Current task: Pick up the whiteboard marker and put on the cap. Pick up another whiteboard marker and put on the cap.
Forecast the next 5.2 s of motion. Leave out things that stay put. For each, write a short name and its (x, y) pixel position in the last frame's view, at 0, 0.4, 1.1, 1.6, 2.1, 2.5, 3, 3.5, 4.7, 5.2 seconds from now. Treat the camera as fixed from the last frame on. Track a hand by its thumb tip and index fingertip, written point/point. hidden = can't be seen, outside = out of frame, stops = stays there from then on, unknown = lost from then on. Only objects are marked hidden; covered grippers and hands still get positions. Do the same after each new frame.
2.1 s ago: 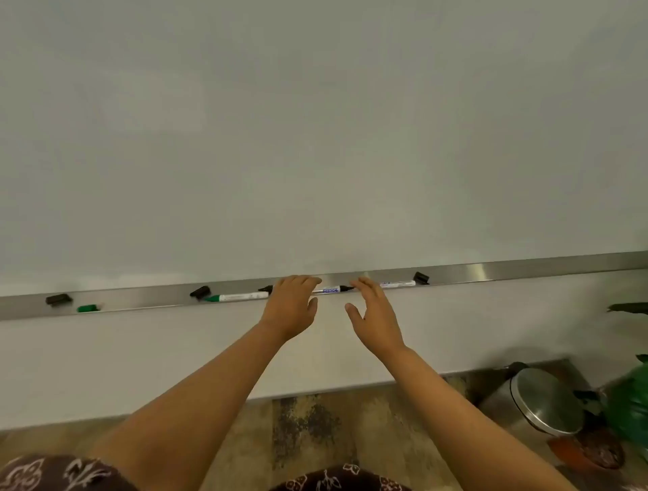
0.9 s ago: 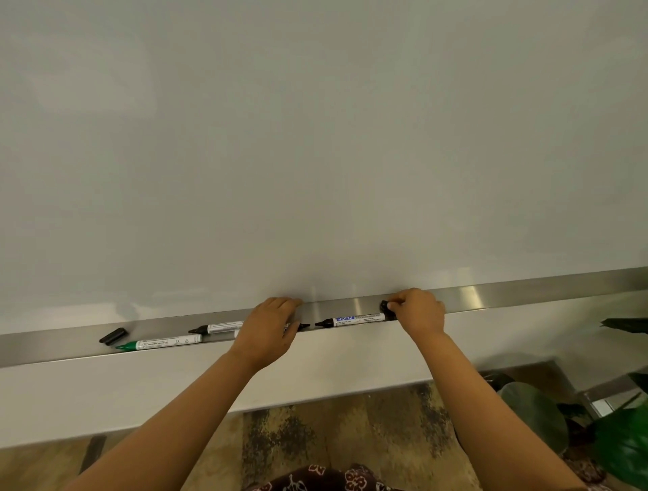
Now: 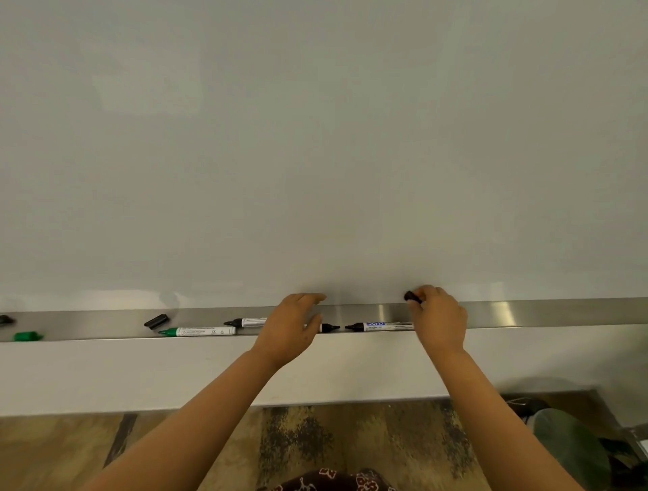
black whiteboard marker: (384, 326) (384, 326) (377, 329) (349, 314) (269, 309) (266, 308) (264, 337) (294, 316) (363, 298) (386, 319)
black marker cap: (412, 298) (317, 302) (229, 326) (232, 319) (217, 291) (235, 295) (262, 286) (326, 273) (348, 281) (361, 315)
left hand: (319, 310)/(322, 291) (307, 299)/(309, 291) (230, 316)/(231, 316) (228, 309)/(237, 307) (212, 277)/(219, 276) (223, 281)/(230, 277) (231, 257)/(265, 255) (182, 297)/(210, 307) (227, 298)/(239, 302) (222, 310)/(231, 312)
right hand: (405, 298)/(407, 295) (313, 302)/(317, 295) (370, 338)/(368, 320) (338, 309)/(336, 305) (260, 298)/(256, 299) (256, 297)/(250, 297) (285, 252)/(272, 312) (340, 247)/(321, 295) (365, 275)/(354, 298) (377, 315)/(376, 311)

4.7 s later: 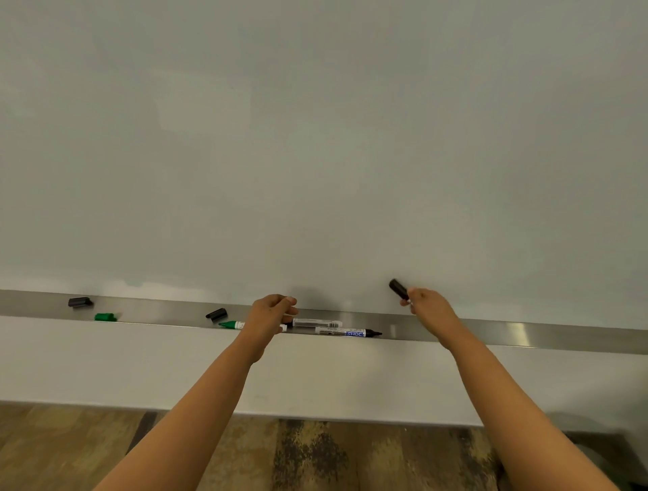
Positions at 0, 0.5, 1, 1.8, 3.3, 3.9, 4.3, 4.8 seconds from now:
black whiteboard marker: (414, 305) (428, 329) (434, 333) stops
black marker cap: (399, 290) (403, 324) stops
black whiteboard marker: (311, 323) (311, 323) (299, 323) (290, 302) (268, 321) (269, 318) (261, 307) (253, 298)
black marker cap: (217, 315) (217, 315) (217, 315) (221, 313) (252, 281) (264, 272) (254, 260) (252, 249)
left hand: (289, 297)/(297, 302) (283, 307)/(289, 310) (244, 311)/(252, 314) (218, 309)/(217, 310) (258, 274)/(261, 276) (269, 282)/(281, 280) (259, 272)/(268, 269) (255, 257)/(274, 258)
right hand: (413, 286)/(401, 307) (417, 326)/(415, 323) (307, 316)/(311, 322) (288, 302)/(288, 296) (262, 306)/(270, 290) (267, 300)/(285, 300) (263, 317)/(267, 312) (267, 309)/(266, 314)

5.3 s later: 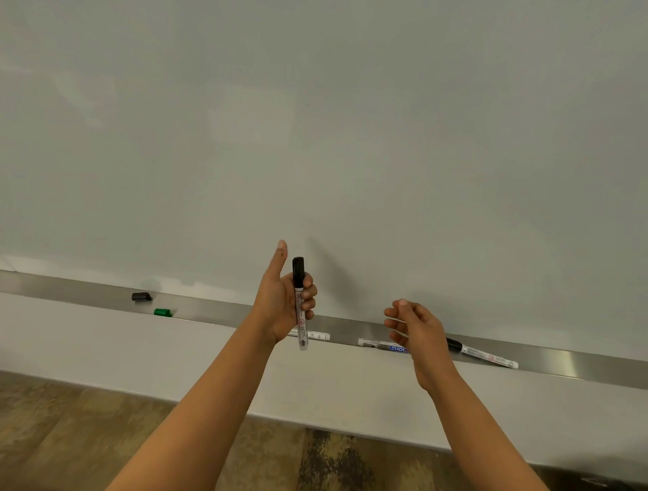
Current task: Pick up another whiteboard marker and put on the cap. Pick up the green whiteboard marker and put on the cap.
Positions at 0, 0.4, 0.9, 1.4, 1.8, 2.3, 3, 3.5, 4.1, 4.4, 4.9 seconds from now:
black whiteboard marker: (301, 312) (298, 320) (313, 314) (319, 313) (380, 328) (377, 331) (379, 337) stops
black marker cap: (299, 270) (284, 276) (299, 275) (299, 284) (352, 323) (350, 327) (350, 333) stops
green whiteboard marker: (310, 334) (310, 334) (310, 334) (310, 334) (310, 334) (310, 334) (292, 331) (275, 317) (291, 308) (301, 314) (319, 317)
green marker cap: (163, 312) (163, 312) (163, 312) (163, 312) (163, 312) (163, 312) (173, 312) (181, 311) (244, 297) (264, 301) (292, 307)
left hand: (294, 248)/(305, 288) (287, 262)/(290, 289) (294, 265)/(308, 285) (296, 275)/(318, 286) (295, 321)/(298, 315) (287, 317)/(292, 310) (162, 316)/(167, 309) (174, 316)/(180, 314) (240, 302)/(249, 295) (260, 304)/(270, 298) (284, 305)/(281, 299)
right hand: (400, 299)/(390, 304) (404, 297)/(395, 298) (387, 302)/(380, 304) (334, 331)/(329, 329) (402, 329)/(400, 331) (385, 323)/(387, 328) (289, 329)/(287, 324) (277, 316)/(273, 310) (293, 309)/(290, 299) (304, 313)/(298, 303) (318, 316)/(308, 309)

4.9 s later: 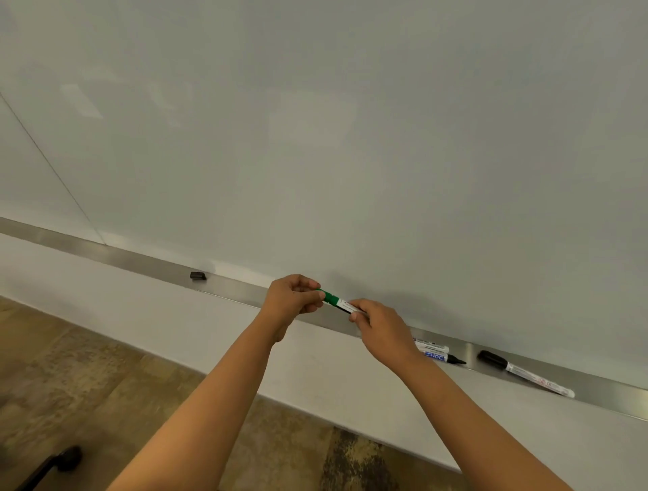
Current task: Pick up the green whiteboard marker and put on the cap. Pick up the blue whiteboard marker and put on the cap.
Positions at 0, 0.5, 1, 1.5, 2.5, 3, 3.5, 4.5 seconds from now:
green whiteboard marker: (354, 311) (314, 304) (292, 268) (293, 266) (318, 319) stops
green marker cap: (329, 298) (317, 274) (327, 249) (299, 252) (287, 313) stops
blue-labelled whiteboard marker: (429, 353) (429, 353) (429, 353) (429, 353) (429, 353) (429, 353) (428, 353) (448, 336)
black marker cap: (197, 275) (197, 275) (197, 275) (197, 275) (248, 280) (331, 307) (373, 337) (390, 323)
left hand: (322, 296)/(319, 289) (289, 259)/(306, 257) (227, 279)/(237, 281) (227, 281)/(234, 282) (248, 281)/(256, 275) (332, 312)/(336, 303) (374, 331)/(374, 324) (383, 319)/(384, 318)
right hand: (354, 310)/(344, 303) (336, 254)/(319, 299) (353, 242)/(323, 269) (305, 244)/(303, 282) (365, 318)/(360, 316) (419, 348)/(418, 340) (428, 351)/(427, 341) (446, 333)/(444, 331)

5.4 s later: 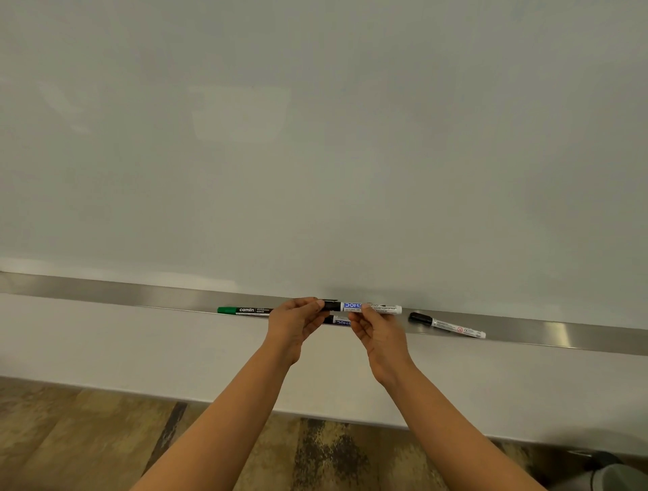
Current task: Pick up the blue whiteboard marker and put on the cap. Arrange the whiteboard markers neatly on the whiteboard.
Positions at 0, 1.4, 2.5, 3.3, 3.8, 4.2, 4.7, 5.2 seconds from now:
blue-labelled whiteboard marker: (366, 308) (293, 318) (259, 314) (350, 305) (360, 312) (360, 311) (357, 312) (349, 315)
black marker cap: (330, 306) (289, 278) (244, 290) (333, 285) (340, 300) (337, 299) (333, 312) (324, 314)
left hand: (319, 303)/(316, 301) (289, 259)/(299, 292) (241, 274)/(255, 291) (265, 296)/(276, 294) (298, 307)/(309, 300) (314, 314)/(321, 314) (316, 316)/(319, 315) (316, 315)/(317, 304)
right hand: (362, 304)/(359, 304) (313, 324)/(322, 320) (273, 326)/(269, 330) (344, 311)/(349, 317) (357, 315)/(357, 320) (349, 315)/(357, 320) (364, 310)/(358, 307) (358, 312)/(347, 304)

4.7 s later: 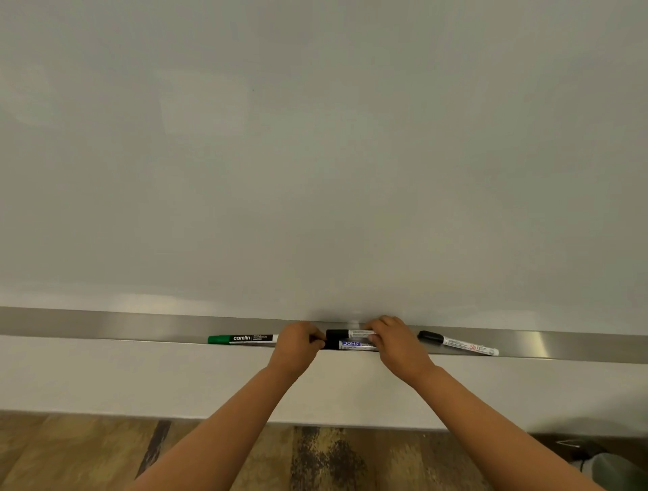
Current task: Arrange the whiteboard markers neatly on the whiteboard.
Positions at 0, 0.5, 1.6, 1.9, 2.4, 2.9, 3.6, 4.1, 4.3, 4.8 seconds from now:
black whiteboard marker: (465, 345) (465, 345) (465, 345) (465, 345) (465, 345) (465, 345) (430, 322) (361, 312) (370, 316) (372, 319)
black marker cap: (430, 337) (430, 337) (430, 337) (430, 337) (430, 337) (430, 337) (405, 310) (336, 296) (346, 298) (348, 301)
black whiteboard marker: (357, 345) (356, 346) (344, 346) (358, 346) (362, 346) (368, 347) stops
green whiteboard marker: (251, 339) (251, 339) (251, 339) (251, 339) (251, 339) (251, 339) (251, 339) (259, 342) (276, 342) (286, 342)
left hand: (319, 341)/(322, 338) (319, 339)/(318, 325) (318, 331)/(318, 327) (315, 328)/(316, 324) (317, 326)/(321, 326) (322, 327)/(327, 328) (266, 313)/(275, 309) (257, 334)/(267, 332) (274, 335)/(285, 334) (284, 333)/(296, 332)
right hand: (371, 332)/(363, 327) (365, 333)/(352, 323) (337, 331)/(328, 332) (379, 327)/(369, 320) (403, 340)/(389, 331) (409, 340)/(396, 331) (423, 321)/(417, 310) (355, 309)/(347, 298) (364, 314)/(357, 302) (366, 315)/(358, 304)

